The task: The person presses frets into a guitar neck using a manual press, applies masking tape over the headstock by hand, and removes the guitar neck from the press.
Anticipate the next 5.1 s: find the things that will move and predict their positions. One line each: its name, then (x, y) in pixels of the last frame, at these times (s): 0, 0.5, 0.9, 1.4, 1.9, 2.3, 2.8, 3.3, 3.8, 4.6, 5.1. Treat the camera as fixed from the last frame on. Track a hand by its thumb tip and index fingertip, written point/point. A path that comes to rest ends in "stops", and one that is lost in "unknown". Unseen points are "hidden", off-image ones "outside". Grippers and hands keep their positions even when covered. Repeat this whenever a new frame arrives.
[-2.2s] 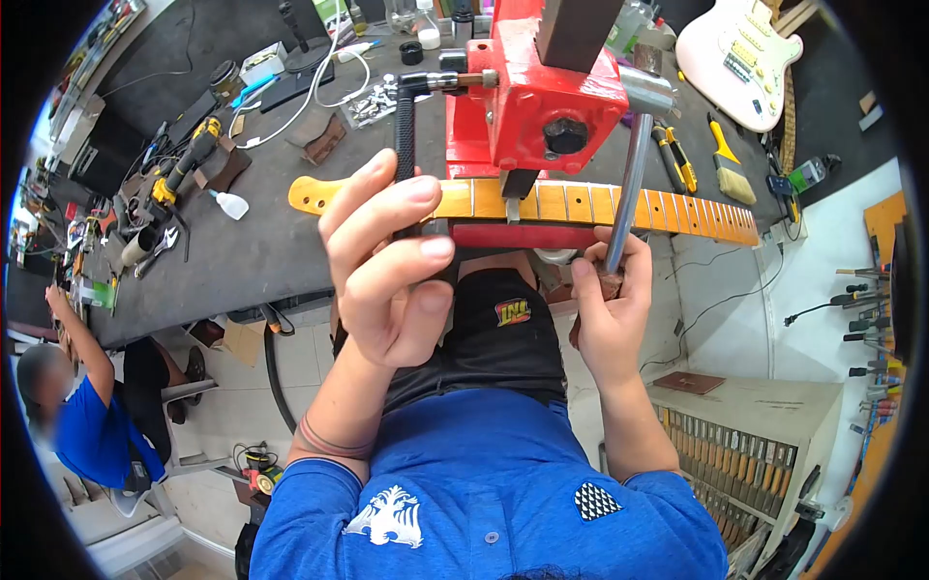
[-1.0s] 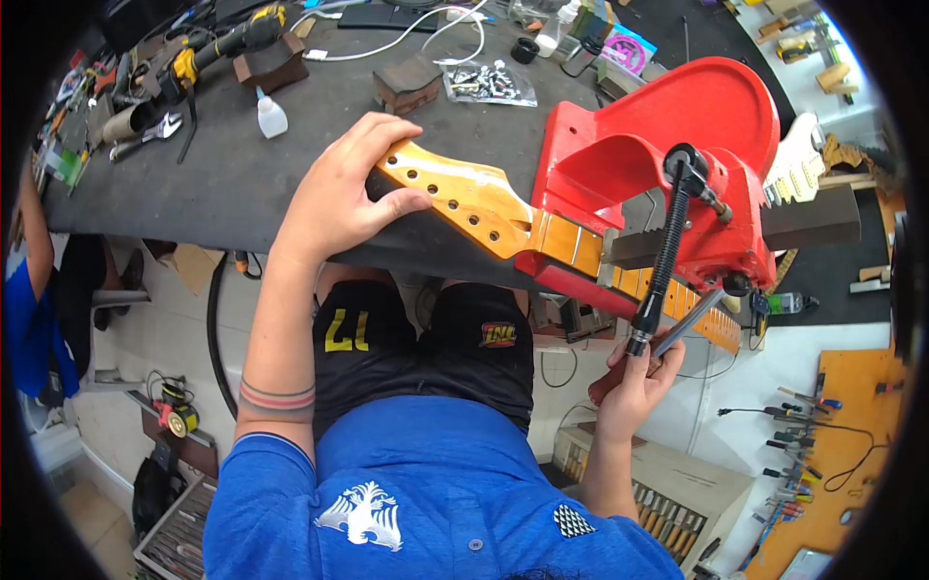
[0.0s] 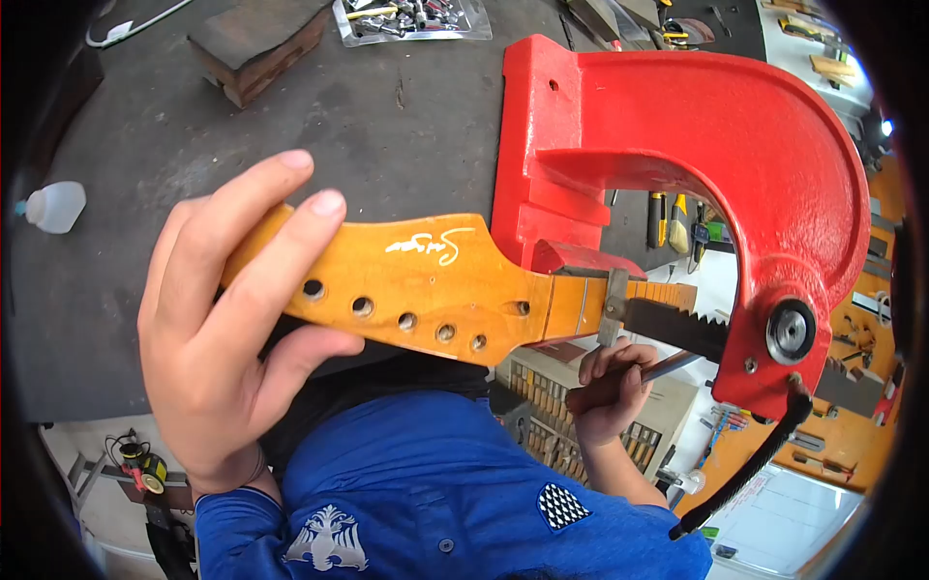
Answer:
maple guitar neck: (537, 304) (539, 317) (536, 321) (534, 313) (564, 304) (582, 299) (606, 287) (598, 280) (599, 286) (610, 297) (610, 303)
press lever with brown grip: (646, 373) (650, 373) (650, 374) (650, 375) (651, 374) (658, 363) (673, 334) stops
left hand: (366, 352)/(323, 201) (344, 349)/(326, 225) (333, 350)/(288, 186) (336, 348)/(305, 202) (320, 329)/(244, 231) (347, 352)/(292, 244) (413, 366)/(327, 198) (413, 350)/(327, 201) (409, 345)/(332, 202) (404, 344)/(333, 207) (395, 340)/(332, 212)
right hand: (638, 372)/(624, 357) (639, 373)/(628, 355) (640, 371)/(628, 356) (633, 376)/(633, 352) (635, 370)/(622, 358) (628, 368)/(627, 358) (630, 383)/(622, 365) (610, 378)/(620, 366) (604, 382)/(619, 367) (595, 381)/(610, 370) (594, 385)/(613, 369)

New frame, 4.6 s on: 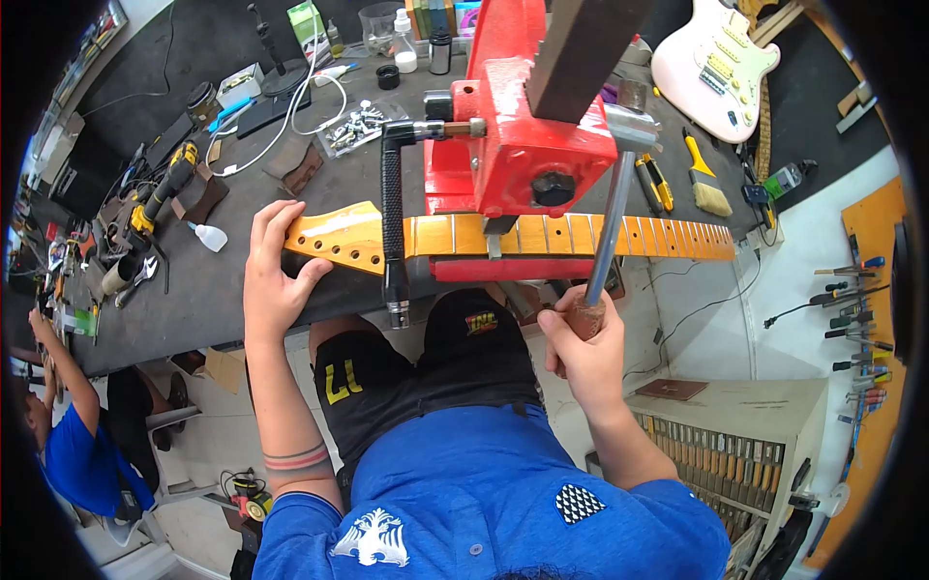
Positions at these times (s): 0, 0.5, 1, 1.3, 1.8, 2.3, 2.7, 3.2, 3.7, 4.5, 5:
maple guitar neck: (523, 235) (516, 236) (510, 237) (507, 238) (328, 261) (328, 261) (502, 236) (472, 234) (442, 231) (433, 227) (456, 232)
press lever with brown grip: (608, 239) (610, 244) (610, 253) (609, 252) (608, 272) (607, 277) (607, 274) (605, 280) (595, 297) (601, 292) (585, 319)

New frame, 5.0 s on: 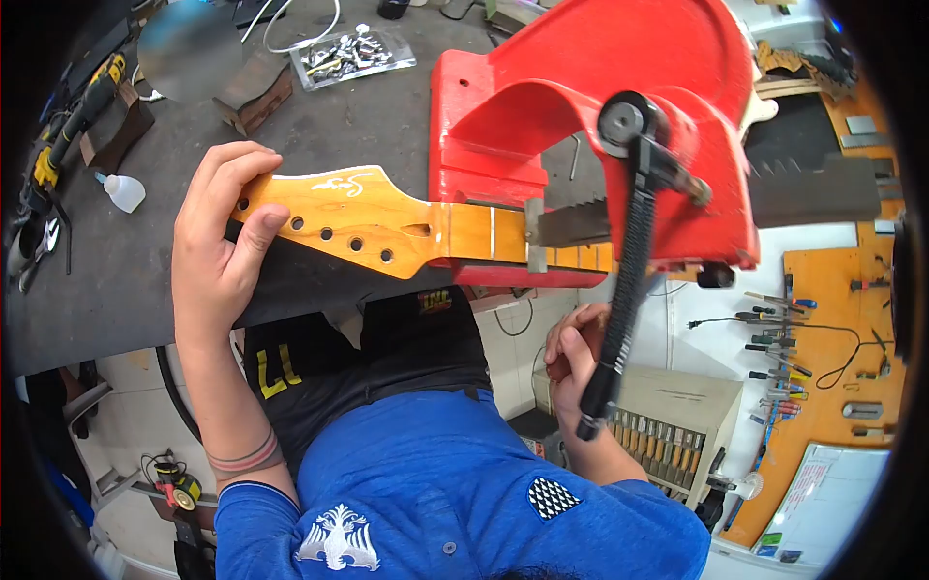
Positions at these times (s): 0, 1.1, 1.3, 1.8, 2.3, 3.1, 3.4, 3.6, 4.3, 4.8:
maple guitar neck: (501, 235) (537, 237) (540, 239) (541, 243) (479, 230) (477, 228) (478, 228) (475, 228) (488, 227) (488, 227)
press lever with brown grip: (598, 336) (613, 257) (615, 258) (619, 279) (620, 288) (620, 292) (620, 293) (619, 297) (625, 296) (627, 292)
left hand: (286, 202)/(272, 165) (270, 180)/(270, 168) (272, 181)/(272, 169) (347, 259)/(315, 163) (343, 254)/(318, 174) (324, 245)/(318, 187) (324, 245)/(314, 186) (324, 243)/(315, 186) outside (167, 227)/(160, 221)
right hand: (566, 328)/(585, 315) (568, 321)/(585, 309) (569, 321)/(587, 310) (575, 320)/(632, 261) (582, 315)/(631, 259) (585, 320)/(606, 258) (579, 318)/(582, 276) (583, 318)/(588, 284) (587, 316)/(586, 297) (586, 316)/(586, 300)

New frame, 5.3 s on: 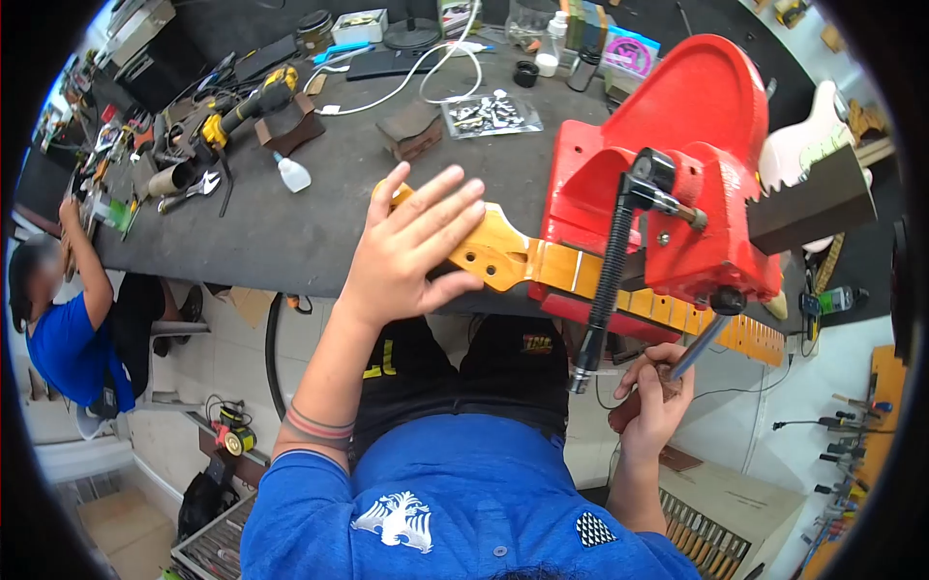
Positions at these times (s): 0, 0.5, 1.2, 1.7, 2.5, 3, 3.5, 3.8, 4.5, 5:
maple guitar neck: (581, 274) (625, 292) (646, 296) (640, 293) (645, 292) (675, 308) (669, 308) (651, 305) (616, 280) (616, 280)
press lever with brown grip: (688, 357) (696, 319) (690, 311) (692, 308) (691, 314) (699, 343) stops
roll of masking tape: hidden hidden hidden hidden hidden hidden hidden hidden (827, 433) (416, 505)
left hand: (483, 271)/(474, 200) (516, 305)/(509, 209) (473, 284)/(484, 253) (446, 279)/(475, 240) (473, 299)/(502, 239) (504, 296)/(543, 240) (517, 300)/(533, 232) (490, 295)/(501, 230) (560, 421)/(587, 381) (419, 467)/(432, 451)

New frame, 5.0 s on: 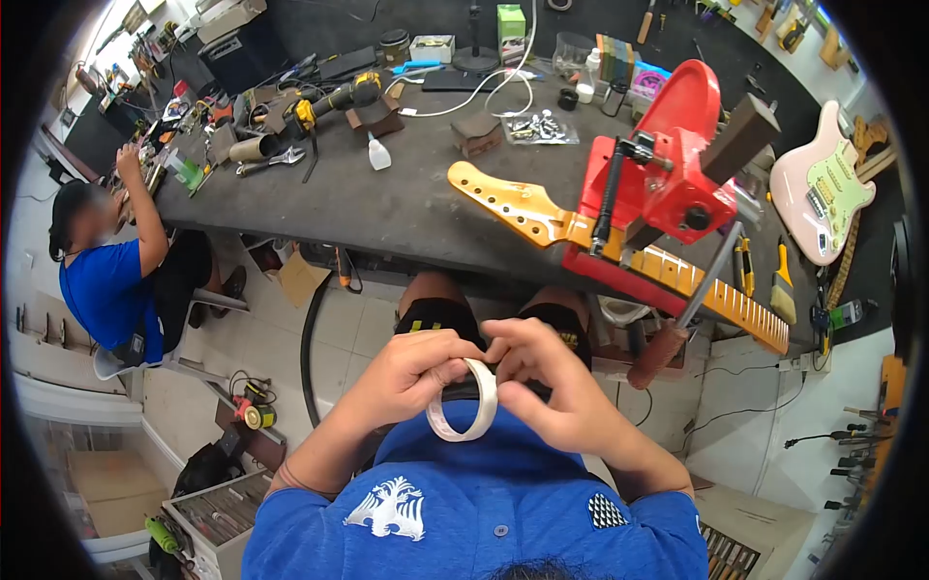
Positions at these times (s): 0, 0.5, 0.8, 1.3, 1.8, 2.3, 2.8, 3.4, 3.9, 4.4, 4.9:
roll of masking tape: (462, 399) (460, 370) (489, 358) (465, 376) (447, 374) (447, 336) hidden hidden hidden (306, 200) (306, 200)
strip of masking tape: hidden hidden hidden (507, 340) (508, 338) hidden hidden hidden (518, 320) (492, 301) (520, 192)
left hand: (468, 367)/(480, 356) (463, 347)/(475, 335) (492, 383)/(497, 313) (483, 379)/(497, 352) (471, 372)/(486, 358) (458, 341)/(455, 337) (471, 357)/(472, 349) (357, 214)/(358, 218) (330, 175)/(328, 149) (492, 285)/(480, 283) (493, 175)/(482, 150)
right hand: (502, 394)/(491, 343) (485, 366)/(489, 356) (499, 345)/(511, 339) (526, 321)/(527, 322) (544, 316)/(546, 320) (521, 345)/(537, 317) (480, 362)/(494, 354) (507, 345)/(512, 331) (517, 325)/(548, 252) (498, 309)/(518, 228) (547, 189)/(559, 178)

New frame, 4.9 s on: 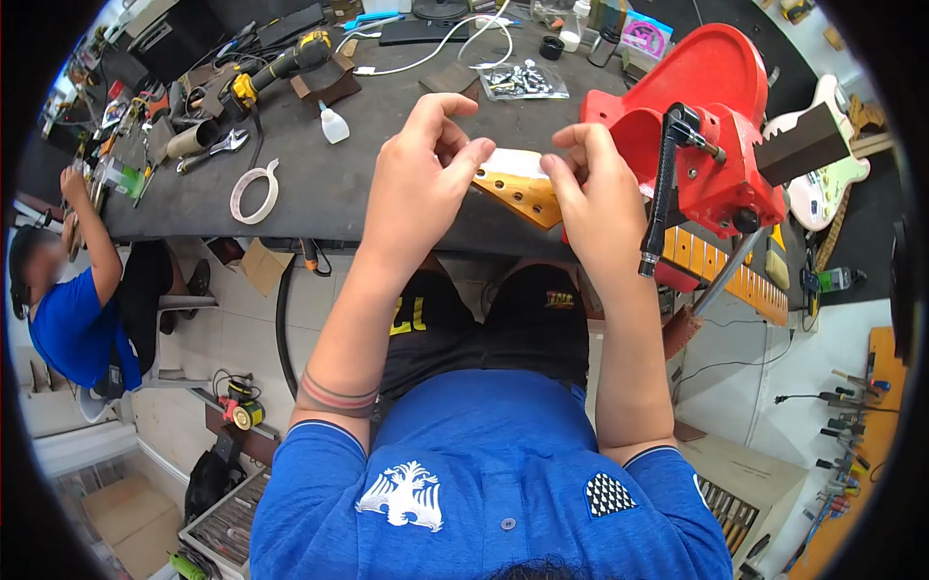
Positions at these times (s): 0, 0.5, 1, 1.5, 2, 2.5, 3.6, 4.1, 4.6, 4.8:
roll of masking tape: (254, 194) (254, 194) (254, 194) (254, 194) (254, 194) (254, 194) (413, 277) (409, 286) hidden hidden
strip of masking tape: hidden hidden hidden hidden hidden hidden hidden (482, 262) (457, 366) (468, 249)
left hand: (485, 146)/(469, 115) (485, 143)/(473, 121) (488, 142)/(477, 120) (477, 142)/(468, 117) (507, 210)/(504, 160) (499, 214)/(523, 174) (415, 308)/(421, 256) (434, 270)/(434, 264) (305, 191)/(303, 186) (294, 182)/(294, 160)
right hand: (552, 161)/(564, 147) (548, 151)/(563, 140) (548, 151)/(565, 138) (549, 154)/(566, 138) (544, 200)/(540, 164) (535, 189)/(542, 158) (462, 274)/(474, 266) (450, 270)/(481, 259) (430, 351)/(481, 359) (471, 249)/(495, 245)

